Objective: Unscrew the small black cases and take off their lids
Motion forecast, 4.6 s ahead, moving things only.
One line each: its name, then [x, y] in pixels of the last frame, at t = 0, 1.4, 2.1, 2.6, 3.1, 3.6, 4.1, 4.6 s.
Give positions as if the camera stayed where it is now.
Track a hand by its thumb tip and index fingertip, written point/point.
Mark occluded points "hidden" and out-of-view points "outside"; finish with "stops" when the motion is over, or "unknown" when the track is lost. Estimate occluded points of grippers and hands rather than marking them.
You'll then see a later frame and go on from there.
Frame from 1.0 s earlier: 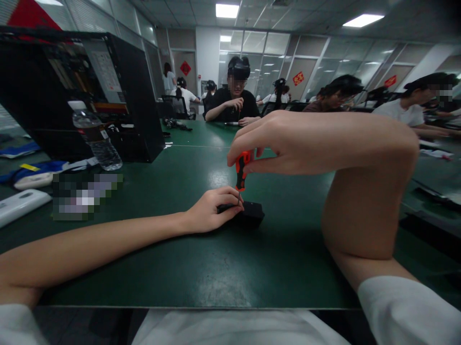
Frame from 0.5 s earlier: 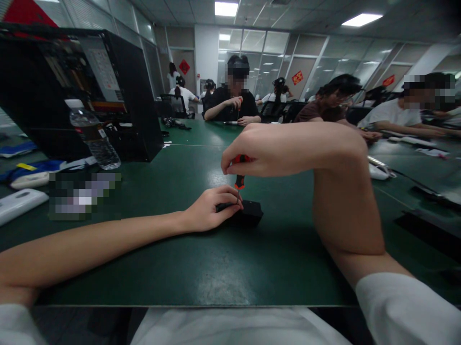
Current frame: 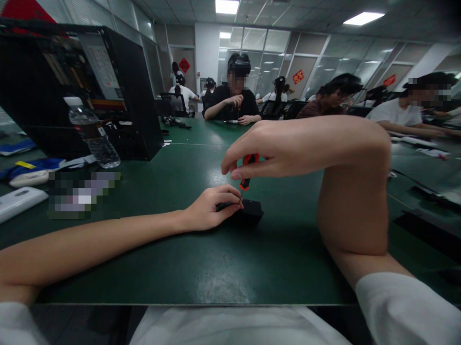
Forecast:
orange and black screwdriver: [246, 175] [249, 173] [249, 178] [244, 178] [235, 178] [245, 180] [290, 202] [294, 207]
small black case with green circuit board: [246, 213] [245, 212] [243, 212] [242, 212] [238, 213] stops
flat black case lid: [246, 206] [245, 206] [243, 206] [242, 206] [237, 207] stops
left hand: [240, 207]/[243, 211] [240, 207]/[241, 211] [243, 219]/[243, 203] [241, 216]/[244, 202] [242, 219]/[243, 204] stops
right hand: [235, 175]/[230, 179] [242, 178]/[235, 176] [249, 181]/[239, 185] [243, 186]/[240, 189] [229, 180]/[222, 182] [236, 192]/[246, 193] [291, 204]/[276, 201] [297, 209]/[279, 207]

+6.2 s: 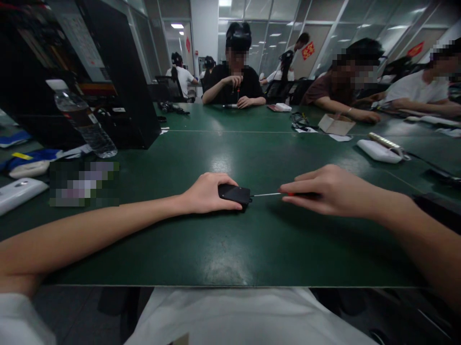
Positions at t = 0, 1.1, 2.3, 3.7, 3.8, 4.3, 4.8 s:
orange and black screwdriver: hidden [276, 199] [267, 195] [272, 197] [272, 197] [268, 198] [273, 197]
left hand: [243, 209]/[238, 192] [241, 208]/[237, 191] [243, 205]/[239, 184] [239, 196]/[242, 178] [239, 195]/[242, 179] [236, 195]/[239, 184] [236, 195]/[239, 183]

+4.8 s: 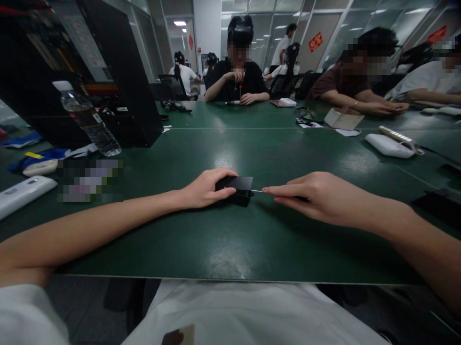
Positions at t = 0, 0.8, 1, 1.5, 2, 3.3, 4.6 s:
orange and black screwdriver: [272, 194] [261, 190] [264, 189] [262, 187] [264, 182] [272, 187] [271, 212]
right hand: [279, 200]/[262, 194] [257, 195]/[249, 188] [260, 193]/[251, 187] [263, 192]/[253, 185] [262, 187]/[256, 182] [273, 192]/[261, 183] [255, 203]/[252, 189]

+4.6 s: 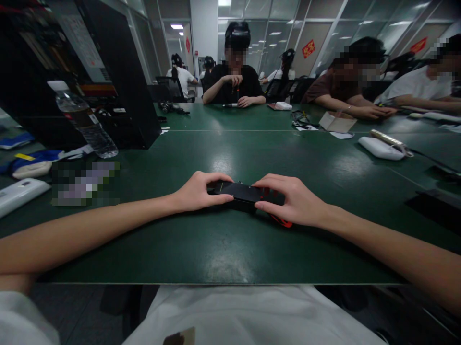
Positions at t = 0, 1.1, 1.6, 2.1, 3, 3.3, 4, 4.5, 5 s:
flat black case lid: [241, 193] [241, 192] [241, 192] [240, 182] [240, 178] stops
left hand: [233, 200]/[234, 186] [233, 200]/[233, 187] [233, 199]/[232, 187] [228, 182]/[226, 190] [225, 174]/[227, 179] [226, 175]/[224, 182] [225, 174]/[216, 187] [225, 174]/[218, 188] [226, 174]/[222, 188]
right hand: [256, 205]/[252, 191] [255, 205]/[251, 191] [255, 205]/[250, 191] [259, 191]/[261, 199] [260, 188]/[260, 195] stops

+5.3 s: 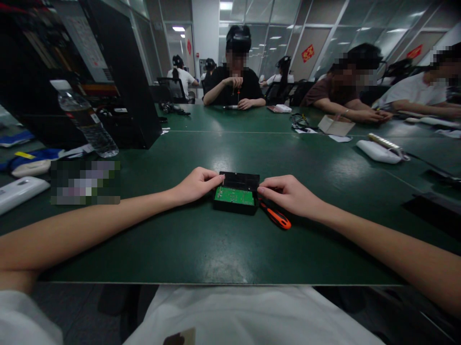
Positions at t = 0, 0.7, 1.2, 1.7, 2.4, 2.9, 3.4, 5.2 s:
orange and black screwdriver: [271, 212] [271, 212] [271, 212] [271, 212] [271, 212] [271, 212] [244, 224] [228, 229]
small black case with green circuit board: [235, 198] [235, 199] [294, 146] [377, 174] [370, 173] stops
flat black case lid: [240, 180] [225, 174] [223, 175] [225, 180] [247, 191] [269, 159] [367, 156] [362, 156]
left hand: [227, 178]/[223, 191] [218, 164]/[216, 167] [217, 164]/[216, 168] [218, 167]/[220, 171] [235, 186]/[235, 182] [234, 191]/[238, 179] [234, 197]/[239, 196] [226, 203]/[239, 209]
right hand: [257, 191]/[258, 200] [236, 216]/[233, 191] [288, 157]/[292, 140] [364, 168]/[385, 165] [246, 179]/[248, 190] [280, 171]/[275, 163] [379, 164]/[385, 165] [384, 162]/[367, 161]

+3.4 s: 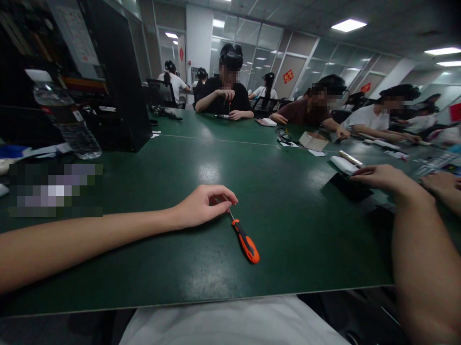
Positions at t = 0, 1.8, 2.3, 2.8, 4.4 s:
orange and black screwdriver: [241, 235] [225, 239] [234, 241] [244, 236] hidden
flat black case lid: [349, 173] [347, 173] [354, 182] stops
small black case: [383, 220] [383, 220] [356, 215] [325, 209] [230, 209]
left hand: [231, 206]/[236, 205] [223, 212]/[236, 218] [224, 226]/[238, 232] [233, 233]/[240, 232] [236, 213]/[239, 201]
right hand: [351, 178]/[355, 179] [354, 177]/[341, 175] unknown

